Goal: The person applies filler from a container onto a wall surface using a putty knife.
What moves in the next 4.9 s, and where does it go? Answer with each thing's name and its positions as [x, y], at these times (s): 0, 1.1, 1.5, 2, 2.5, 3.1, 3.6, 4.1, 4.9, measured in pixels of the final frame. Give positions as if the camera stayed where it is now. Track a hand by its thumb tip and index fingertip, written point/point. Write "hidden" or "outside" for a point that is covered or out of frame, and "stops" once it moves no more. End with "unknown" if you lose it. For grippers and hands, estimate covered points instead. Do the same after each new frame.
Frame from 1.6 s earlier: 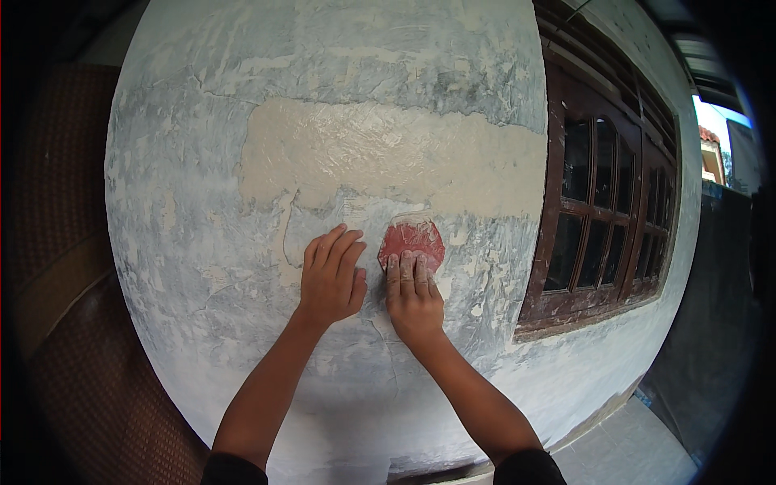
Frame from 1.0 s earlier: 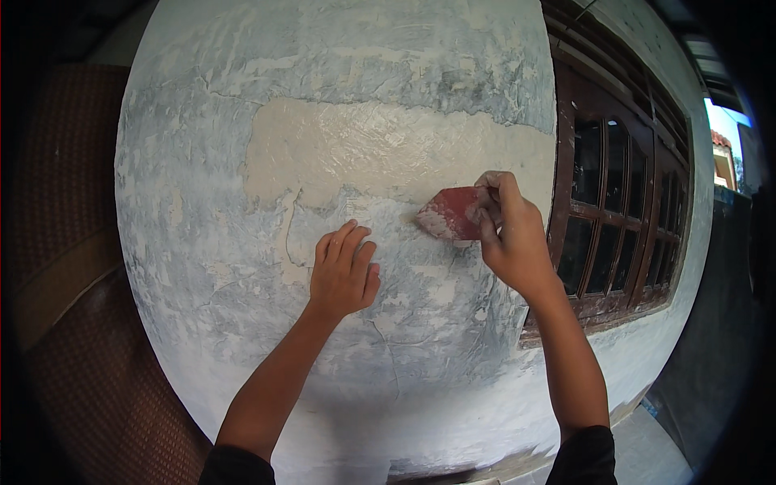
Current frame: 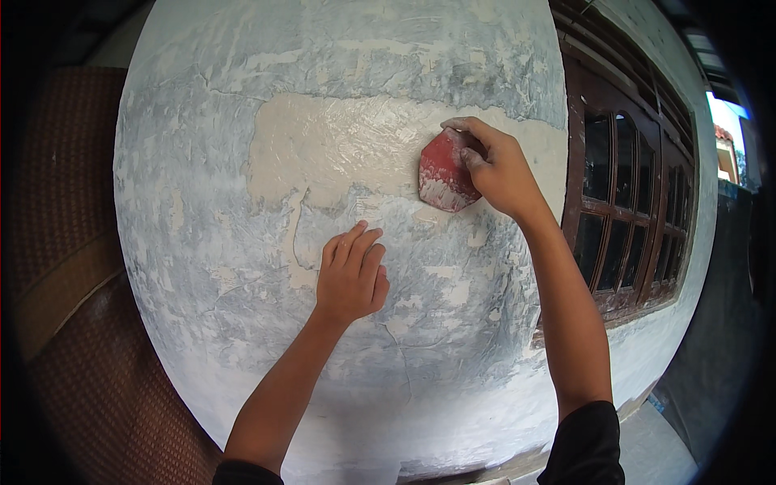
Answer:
red putty knife: [451, 170] [462, 169] [446, 186] [454, 176] [464, 171] [466, 179] [475, 164] stops
right hand: [466, 159]/[445, 132] [473, 163]/[455, 136] [473, 163]/[453, 136] [474, 167]/[457, 139] [482, 166]/[464, 136] [486, 172]/[469, 140] [492, 157]/[477, 129] [490, 156]/[472, 130] [487, 163]/[470, 132]

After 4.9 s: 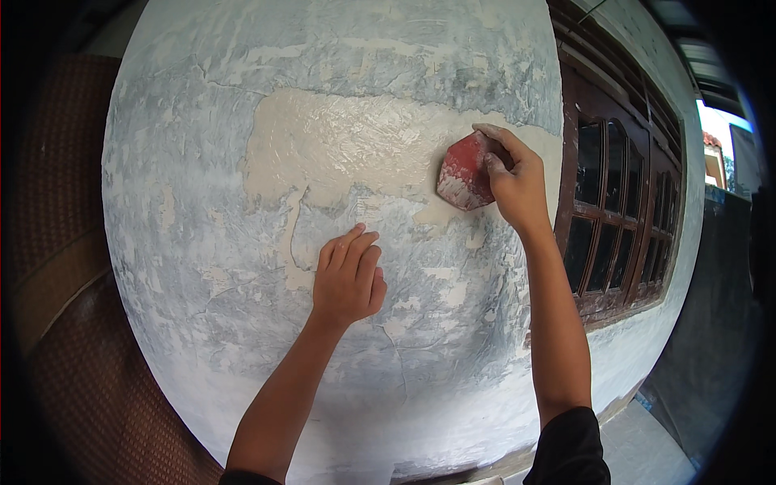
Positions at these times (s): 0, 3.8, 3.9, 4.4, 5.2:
red putty knife: [469, 170] [458, 166] [454, 180] [480, 164] [468, 174]

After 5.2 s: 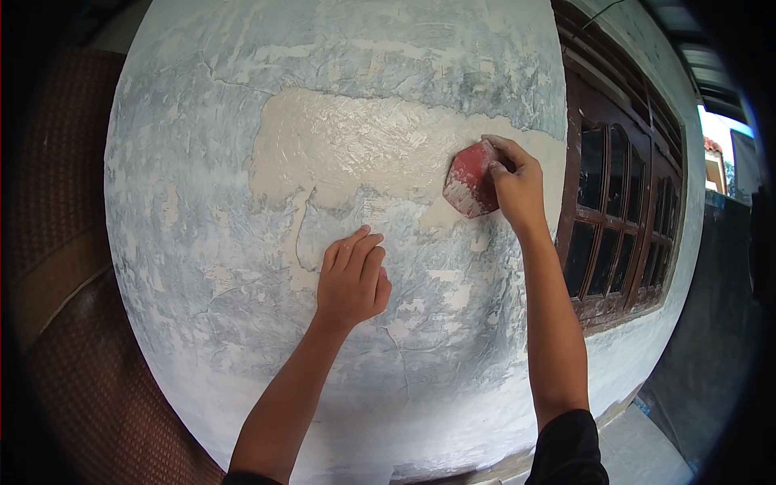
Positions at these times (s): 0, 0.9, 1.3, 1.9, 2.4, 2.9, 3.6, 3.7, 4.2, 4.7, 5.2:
red putty knife: [474, 178] [493, 192] [503, 198] [498, 252] [513, 340] [511, 454] outside outside outside outside outside
left hand: [376, 271]/[381, 254] [376, 271]/[382, 253] [377, 271]/[382, 254] [376, 271]/[381, 253] [450, 397]/[460, 387] [445, 484]/[459, 477] outside outside outside outside outside
right hand: [492, 169]/[482, 143] [513, 184]/[505, 157] [529, 193]/[527, 166] [518, 254]/[524, 242] [534, 343]/[540, 332] [523, 455]/[528, 449] outside outside outside outside outside

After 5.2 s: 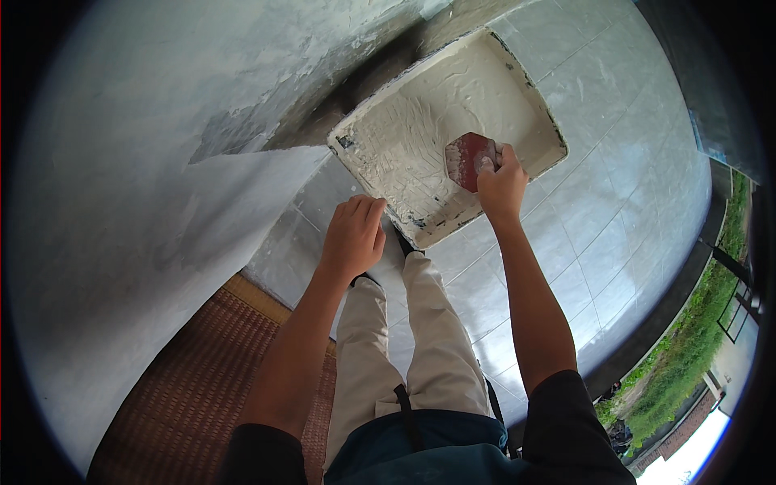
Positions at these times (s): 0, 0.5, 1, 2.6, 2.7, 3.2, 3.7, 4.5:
red putty knife: [472, 161] [458, 186] [435, 184] hidden hidden hidden hidden hidden
left hand: [375, 226]/[382, 204] [364, 233]/[369, 211] [341, 231]/[346, 206] unknown
right hand: [487, 162]/[490, 151] [476, 183]/[476, 170] [453, 175]/[447, 160] unknown

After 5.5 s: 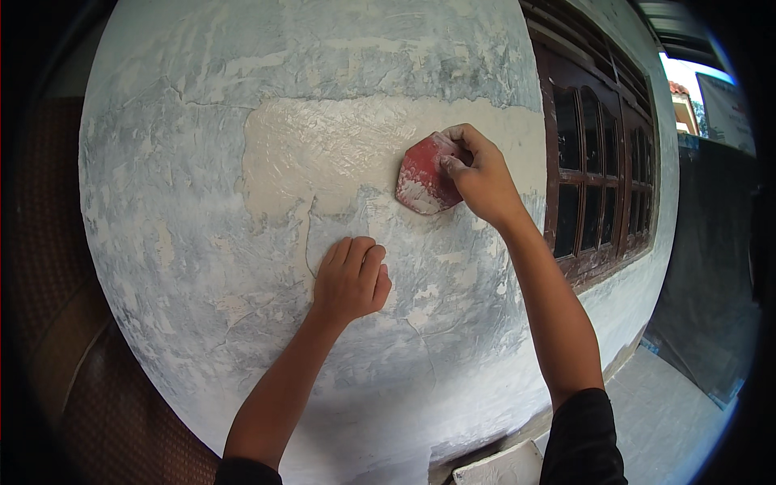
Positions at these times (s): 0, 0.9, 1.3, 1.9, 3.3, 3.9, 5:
red putty knife: [432, 173] [444, 165] [444, 182] [435, 185] [459, 184] [436, 175] [481, 174]
right hand: [446, 159]/[441, 143] [456, 155]/[456, 138] [462, 164]/[456, 149] [459, 167]/[458, 151] [477, 172]/[477, 158] [461, 159]/[459, 143] [496, 165]/[496, 152]

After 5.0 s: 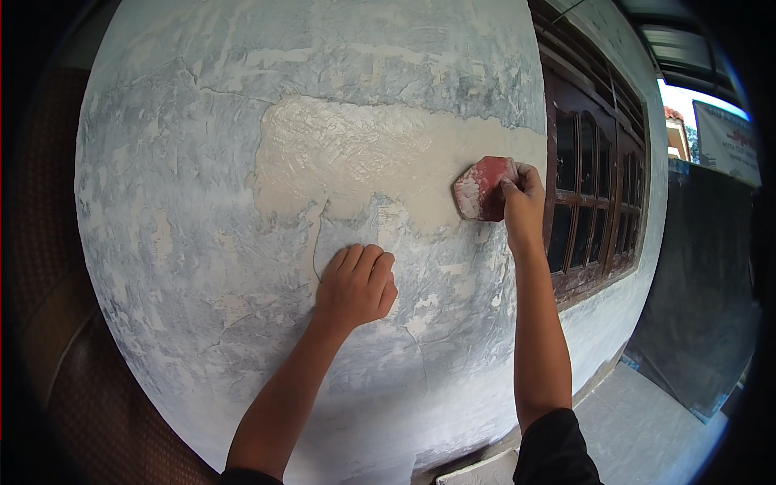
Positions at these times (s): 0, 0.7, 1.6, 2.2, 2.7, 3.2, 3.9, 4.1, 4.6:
red putty knife: [485, 189] [471, 192] [520, 276] [529, 392] [510, 470] outside outside outside outside
left hand: [383, 276]/[384, 263] [384, 276]/[384, 263] [451, 327]/[459, 317] [490, 422]/[498, 415] [462, 481]/[471, 473] outside outside unknown
right hand: [500, 181]/[501, 169] [492, 179]/[491, 166] [537, 271]/[541, 263] [541, 387]/[543, 382] [518, 467]/[520, 464] outside outside outside outside

